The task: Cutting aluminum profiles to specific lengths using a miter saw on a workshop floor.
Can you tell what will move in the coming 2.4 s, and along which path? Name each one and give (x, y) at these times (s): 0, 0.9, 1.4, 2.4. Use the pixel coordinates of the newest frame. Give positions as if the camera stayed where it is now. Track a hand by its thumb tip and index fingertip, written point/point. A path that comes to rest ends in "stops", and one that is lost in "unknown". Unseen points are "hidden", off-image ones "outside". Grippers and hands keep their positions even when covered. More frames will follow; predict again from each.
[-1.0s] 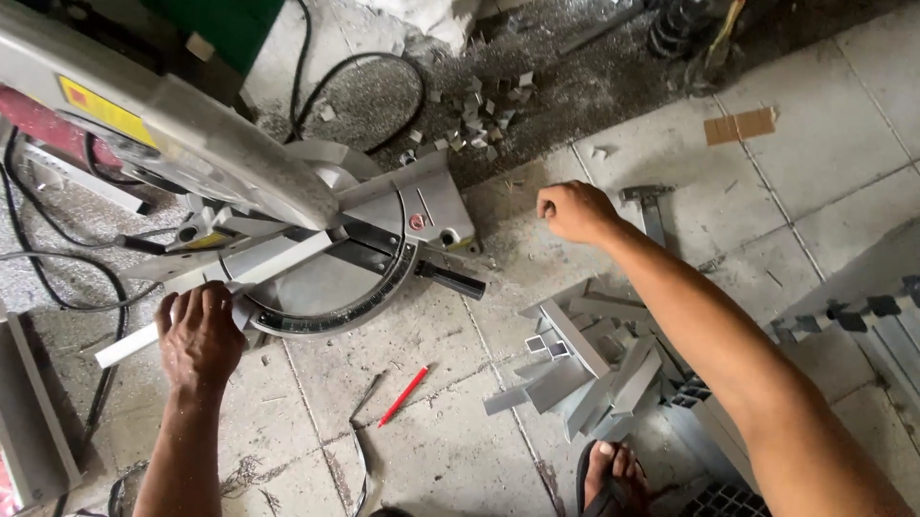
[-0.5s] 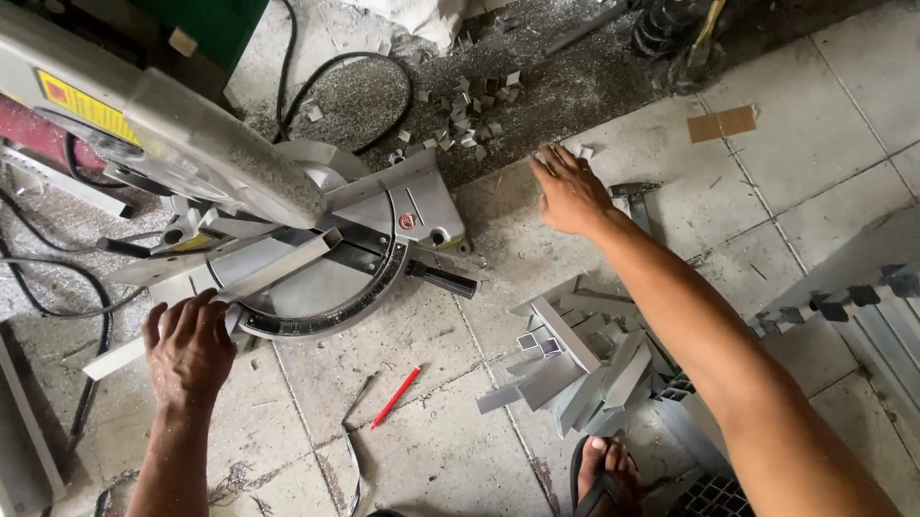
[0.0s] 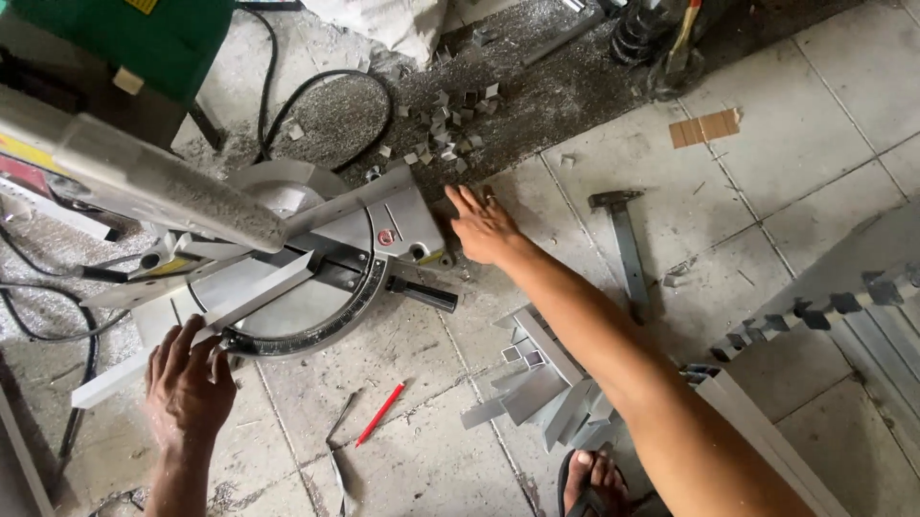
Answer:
long aluminum profile: (195, 329) (197, 328) (195, 332) (197, 279)
small aluminum offcut: (566, 159) (569, 163) (474, 126) hidden
left hand: (222, 348)/(215, 330) (220, 349)/(220, 330) (212, 354)/(217, 334) (214, 288)/(198, 259)
right hand: (485, 236)/(466, 238) (570, 176)/(576, 153) (579, 130)/(578, 121) (541, 470)/(532, 463)

